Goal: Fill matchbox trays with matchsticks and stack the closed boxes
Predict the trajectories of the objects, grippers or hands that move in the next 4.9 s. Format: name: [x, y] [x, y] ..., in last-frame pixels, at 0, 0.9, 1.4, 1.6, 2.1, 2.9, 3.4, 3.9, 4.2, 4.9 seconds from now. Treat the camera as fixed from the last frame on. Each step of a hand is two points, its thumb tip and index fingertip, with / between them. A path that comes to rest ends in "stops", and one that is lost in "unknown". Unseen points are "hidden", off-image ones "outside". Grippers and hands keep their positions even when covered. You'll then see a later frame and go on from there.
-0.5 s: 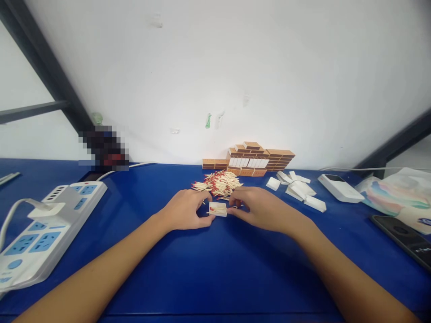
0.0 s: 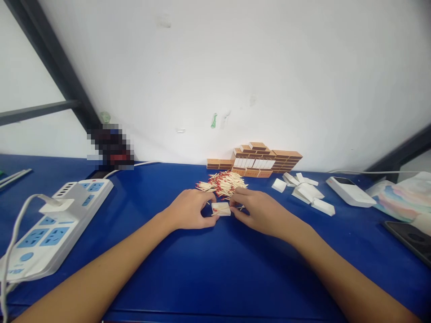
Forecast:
white matchbox tray: [221, 209] [223, 207] [221, 209] [223, 211] [222, 210] [222, 200] [221, 203] [222, 207] [222, 208] [222, 211]
left hand: [216, 218]/[214, 209] [219, 214]/[213, 207] [220, 216]/[216, 208] [220, 221]/[214, 211] [221, 218]/[214, 210] [219, 207]/[217, 198] [219, 211]/[217, 202] [221, 215]/[219, 206] stops
right hand: [235, 207]/[235, 211] [236, 199]/[238, 203] [222, 206]/[224, 210] [221, 219]/[219, 217] [222, 204]/[223, 208] [230, 198]/[230, 200] [231, 204]/[229, 208] [231, 209]/[231, 214] [230, 211]/[231, 216] [227, 210]/[228, 215]

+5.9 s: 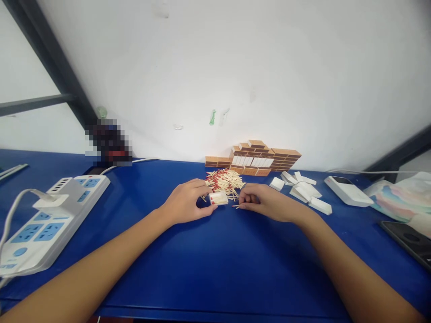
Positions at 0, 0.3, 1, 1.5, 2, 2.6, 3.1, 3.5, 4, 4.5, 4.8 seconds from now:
white matchbox tray: [219, 198] [222, 204] [220, 203] [221, 206] [220, 197] [220, 208] [223, 203] [222, 208] stops
left hand: [216, 205]/[213, 197] [218, 211]/[216, 202] [217, 209]/[215, 201] [218, 211]/[216, 203] [218, 204]/[215, 196] [221, 216]/[219, 206] [220, 211]/[220, 200] [220, 216]/[216, 207] stops
right hand: [240, 202]/[243, 207] [231, 198]/[230, 201] [237, 206]/[241, 211] [230, 190]/[228, 193] [225, 190]/[226, 192] [223, 212]/[224, 217] [235, 190]/[235, 195] [234, 195]/[241, 197] [239, 192]/[244, 196] [227, 204]/[229, 208] [230, 205]/[229, 208]

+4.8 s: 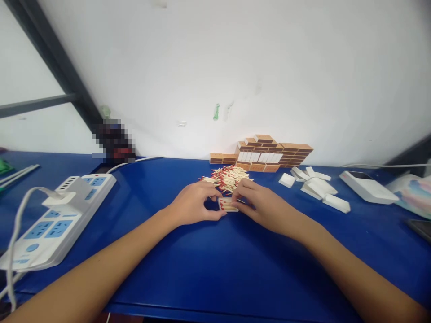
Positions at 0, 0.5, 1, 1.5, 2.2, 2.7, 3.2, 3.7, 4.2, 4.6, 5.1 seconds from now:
white matchbox tray: [228, 205] [230, 205] [229, 205] [230, 205] [233, 203] [229, 207] [231, 208] [230, 207] [230, 202] [225, 193] [223, 191]
left hand: [226, 212]/[223, 202] [225, 213]/[223, 202] [225, 212]/[223, 202] [225, 212]/[224, 202] [228, 213]/[225, 202] [225, 215]/[221, 205] [226, 216]/[222, 206] [226, 215]/[222, 205] [225, 211]/[222, 201] [224, 201]/[220, 194] [219, 198]/[215, 190]
right hand: [237, 201]/[236, 204] [236, 200]/[235, 204] [234, 201]/[235, 205] [239, 200]/[237, 203] [246, 190]/[250, 195] [241, 196]/[244, 201] [248, 189]/[249, 191] [245, 189]/[246, 193] [238, 185]/[236, 190] [231, 188]/[230, 189] [246, 188]/[247, 189]

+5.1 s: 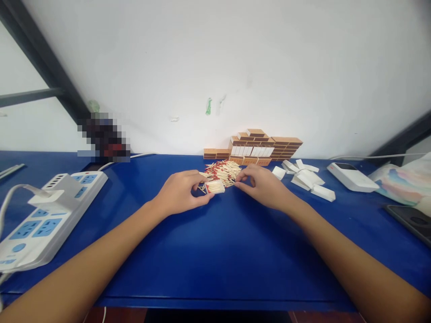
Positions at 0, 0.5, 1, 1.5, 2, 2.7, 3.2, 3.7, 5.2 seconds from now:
white matchbox tray: [215, 187] [218, 193] [220, 198] [218, 196] [220, 197] [217, 189] [219, 193] [220, 193] [220, 197]
left hand: [211, 193]/[207, 186] [215, 200]/[208, 194] [216, 205]/[213, 197] [216, 203]/[211, 195] [217, 203]/[213, 195] [216, 195]/[210, 190] [216, 197]/[213, 190] [217, 200]/[214, 191] [219, 204]/[216, 194]
right hand: [237, 183]/[238, 184] [240, 178]/[243, 182] [235, 179]/[240, 183] [231, 189]/[233, 194] [228, 193]/[230, 196] [231, 191]/[234, 193] [229, 189]/[233, 191] [230, 190]/[234, 191] [225, 194]/[224, 196]

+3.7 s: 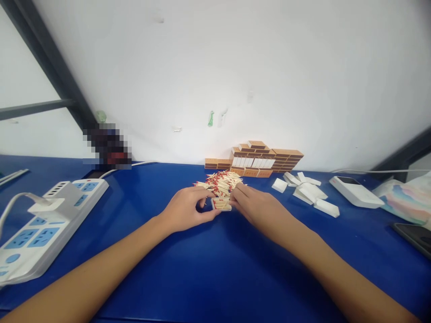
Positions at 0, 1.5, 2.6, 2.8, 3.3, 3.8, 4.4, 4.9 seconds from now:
white matchbox tray: [222, 205] [222, 208] [214, 186] [214, 187] [220, 199] [218, 194] [223, 202] [219, 194]
red-tipped matchstick: hidden hidden hidden hidden [232, 215] [231, 217] [224, 200] hidden
left hand: [219, 211]/[215, 202] [221, 216]/[218, 206] [210, 194]/[207, 185] [210, 194]/[208, 185] [215, 206]/[215, 194] [214, 202]/[213, 192] [219, 210]/[217, 200] [215, 201]/[214, 191]
right hand: [232, 201]/[236, 203] [228, 205]/[226, 208] [223, 202]/[231, 206] [230, 202]/[232, 208] [232, 195]/[234, 198] [232, 216]/[236, 219] [231, 200]/[232, 206] [232, 195]/[232, 203]

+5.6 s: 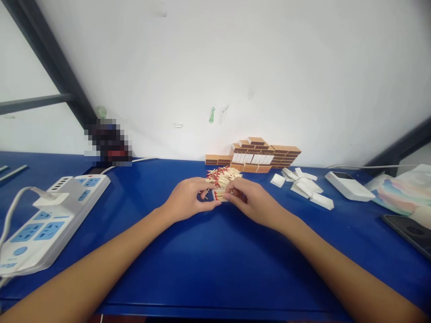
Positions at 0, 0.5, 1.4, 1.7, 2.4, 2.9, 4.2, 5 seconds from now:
white matchbox tray: [222, 195] [211, 181] [210, 182] [219, 195] [222, 197] [211, 185] [219, 194] [224, 199]
left hand: [220, 203]/[218, 193] [208, 188]/[205, 180] [207, 190]/[205, 182] [215, 201]/[214, 191] [219, 203]/[218, 192] [207, 190]/[207, 181] [215, 201]/[213, 191] [222, 206]/[221, 195]
right hand: [226, 195]/[230, 200] [226, 196]/[223, 194] [234, 190]/[235, 192] [232, 191]/[233, 194] [233, 193]/[233, 194] [234, 194]/[235, 193] [235, 188]/[239, 192] [230, 195]/[231, 198]

